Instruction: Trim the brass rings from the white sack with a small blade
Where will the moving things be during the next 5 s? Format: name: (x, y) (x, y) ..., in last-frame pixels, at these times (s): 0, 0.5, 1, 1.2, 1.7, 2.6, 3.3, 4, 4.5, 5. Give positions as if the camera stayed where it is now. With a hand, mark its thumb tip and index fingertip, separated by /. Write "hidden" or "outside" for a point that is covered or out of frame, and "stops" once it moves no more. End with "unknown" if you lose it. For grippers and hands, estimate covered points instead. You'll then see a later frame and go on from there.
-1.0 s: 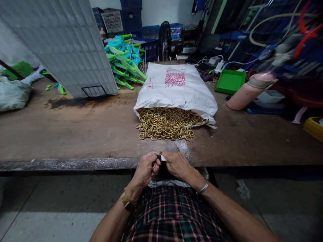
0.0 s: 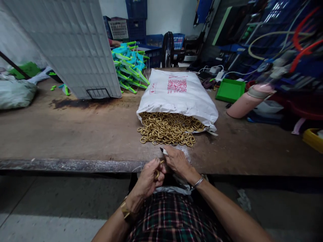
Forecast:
small blade with white handle: (164, 151) (155, 148) (161, 149) (163, 150) (169, 153) (172, 154) (165, 160) (133, 134) (147, 143) (155, 143)
handful of brass rings: (156, 174) (147, 168) (147, 167) (150, 168) (153, 169) (160, 171) (149, 171) (139, 172) (139, 169) (141, 168)
brass ring: hidden hidden (157, 150) (159, 152) (162, 157) (166, 157) (163, 159) (144, 159) hidden hidden
left hand: (160, 159)/(162, 167) (150, 155)/(151, 158) (152, 153)/(150, 156) (154, 153)/(153, 153) (162, 154)/(161, 159) (165, 156)/(164, 162) (163, 157)/(162, 164) (142, 159)/(145, 157) stops
right hand: (168, 154)/(163, 151) (160, 151)/(157, 148) (160, 152)/(159, 148) (163, 152)/(161, 150) (164, 153)/(165, 157) (170, 156)/(170, 160) (171, 163)/(165, 162) (136, 134)/(135, 129) (151, 143)/(146, 137) (159, 146)/(152, 139)

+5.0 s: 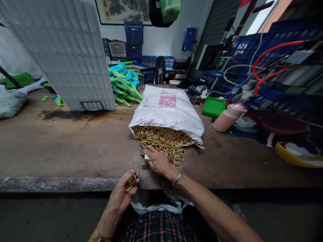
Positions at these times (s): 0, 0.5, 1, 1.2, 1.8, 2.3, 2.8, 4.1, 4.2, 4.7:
small blade with white handle: (146, 157) (181, 150) (155, 166) (155, 163) (155, 175) (163, 176) (162, 175) (153, 172) (150, 170) (151, 170)
handful of brass rings: (130, 186) (141, 189) (142, 190) (141, 192) (138, 192) hidden hidden (145, 195) (142, 193) (136, 188)
brass ring: hidden hidden (154, 179) (154, 179) (153, 180) (155, 176) (155, 178) (151, 178) (146, 179) hidden
left hand: (133, 172)/(133, 172) (146, 176)/(143, 177) (145, 174)/(144, 180) (145, 175)/(144, 181) (142, 175)/(140, 180) (154, 176)/(154, 181) (156, 178)/(155, 183) (150, 179)/(152, 186) (146, 177)/(148, 183) (139, 174)/(140, 177)
right hand: (150, 160)/(143, 153) (178, 150)/(175, 148) (159, 169)/(155, 165) (158, 166)/(156, 164) (155, 178)/(154, 173) (158, 176)/(158, 178) (156, 174)/(158, 180) (156, 175)/(153, 170) (153, 172)/(151, 168) (154, 172)/(152, 171)

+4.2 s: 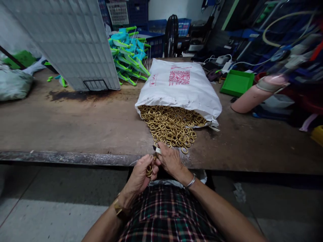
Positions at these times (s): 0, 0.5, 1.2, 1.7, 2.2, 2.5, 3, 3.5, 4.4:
small blade with white handle: (157, 150) (159, 150) (168, 153) (169, 151) (161, 159) (160, 158) (155, 139) (155, 138) (168, 152)
handful of brass rings: (149, 171) (144, 165) (149, 168) (154, 171) (151, 171) (150, 171) (148, 171) (143, 167) hidden
brass ring: (157, 145) (158, 149) (158, 157) (161, 157) (158, 155) (157, 156) (152, 160) hidden hidden
left hand: (154, 156)/(156, 162) (147, 154)/(147, 156) (159, 157)/(158, 159) (159, 157)/(159, 161) (157, 155)/(156, 159) (157, 155)/(156, 159) (152, 156)/(154, 162) (146, 153)/(147, 157) (161, 155)/(162, 161)
right hand: (161, 152)/(158, 148) (162, 152)/(159, 151) (160, 152)/(162, 160) (164, 152)/(164, 159) (165, 162)/(160, 160) (164, 162)/(160, 159) (159, 142)/(156, 137) (159, 139)/(157, 138) (163, 151)/(165, 157)

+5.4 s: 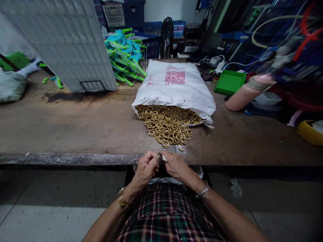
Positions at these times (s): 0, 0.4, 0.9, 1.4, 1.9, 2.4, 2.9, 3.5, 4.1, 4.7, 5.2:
small blade with white handle: (164, 157) (187, 148) (180, 148) (175, 151) (172, 150) (170, 151) (167, 157) (166, 161) (170, 177) (183, 182) (197, 187)
brass ring: (159, 157) (159, 172) hidden hidden hidden hidden hidden hidden hidden hidden hidden
brass ring: (181, 147) (181, 147) (173, 150) (164, 154) (164, 155) (164, 158) (164, 155) (162, 160) (153, 175) (147, 174) hidden
left hand: (160, 157)/(158, 163) (159, 171)/(158, 174) (160, 170)/(158, 169) (167, 154)/(166, 152) (168, 157)/(168, 158) (166, 158)/(166, 162) (165, 156)/(165, 160) (164, 159)/(164, 165) (154, 170)/(154, 177) (148, 168)/(150, 174) (155, 172)/(154, 177)
right hand: (166, 160)/(161, 158) (183, 149)/(183, 148) (184, 151)/(182, 148) (168, 152)/(169, 157) (166, 151)/(169, 156) (165, 151)/(168, 157) (170, 161)/(166, 161) (169, 162)/(165, 161) (170, 179)/(167, 182) (176, 177)/(175, 179) (194, 186)/(187, 180)

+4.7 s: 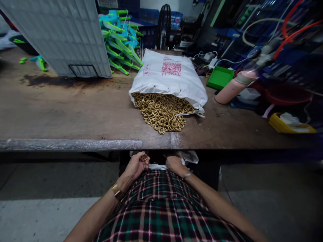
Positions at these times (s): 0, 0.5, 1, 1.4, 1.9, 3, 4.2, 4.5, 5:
small blade with white handle: (176, 165) (187, 168) (182, 128) (180, 126) (180, 126) (174, 133) (166, 142) (176, 134) (176, 128)
brass ring: hidden hidden hidden hidden hidden (166, 135) (165, 137) (166, 139) (157, 146)
left hand: (145, 152)/(147, 157) (151, 155)/(151, 160) (162, 156)/(161, 160) (168, 145)/(165, 148) (175, 136)/(170, 140) (168, 137)/(167, 140) (166, 136)/(163, 142) (166, 137)/(165, 143) (159, 133)/(160, 139)
right hand: (170, 161)/(168, 164) (186, 168)/(180, 163) (180, 129)/(179, 124) (177, 127)/(178, 125) (181, 127)/(178, 127) (168, 132)/(171, 138) (168, 145)/(164, 144) (177, 136)/(173, 134) (175, 128)/(174, 129)

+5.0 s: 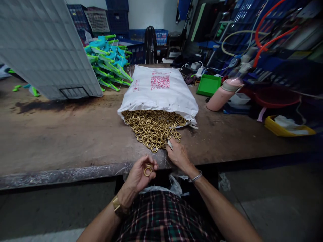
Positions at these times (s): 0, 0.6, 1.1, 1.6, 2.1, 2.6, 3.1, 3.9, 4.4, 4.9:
small blade with white handle: (170, 144) (169, 148) (165, 152) (160, 160) (156, 161) (156, 150) (157, 148) (163, 147) (162, 150) (158, 158)
brass ring: (147, 171) hidden hidden hidden hidden (139, 177) (138, 174) hidden hidden hidden
brass ring: hidden (160, 157) (157, 159) (155, 158) (152, 160) (144, 161) (140, 169) hidden hidden hidden
left hand: (150, 156)/(151, 162) (158, 159)/(161, 156) (157, 158)/(156, 162) (153, 158)/(153, 162) (152, 160)/(151, 165) (145, 160)/(145, 166) (141, 159)/(142, 162) (156, 159)/(158, 160) (153, 155)/(153, 161) (150, 156)/(149, 161)
right hand: (168, 145)/(167, 145) (160, 152)/(159, 152) (158, 153)/(158, 158) (159, 161)/(157, 164) (159, 164)/(154, 161) (155, 151)/(154, 147) (156, 150)/(157, 147) (154, 150)/(155, 153) (154, 151)/(156, 156) (156, 159)/(156, 163)

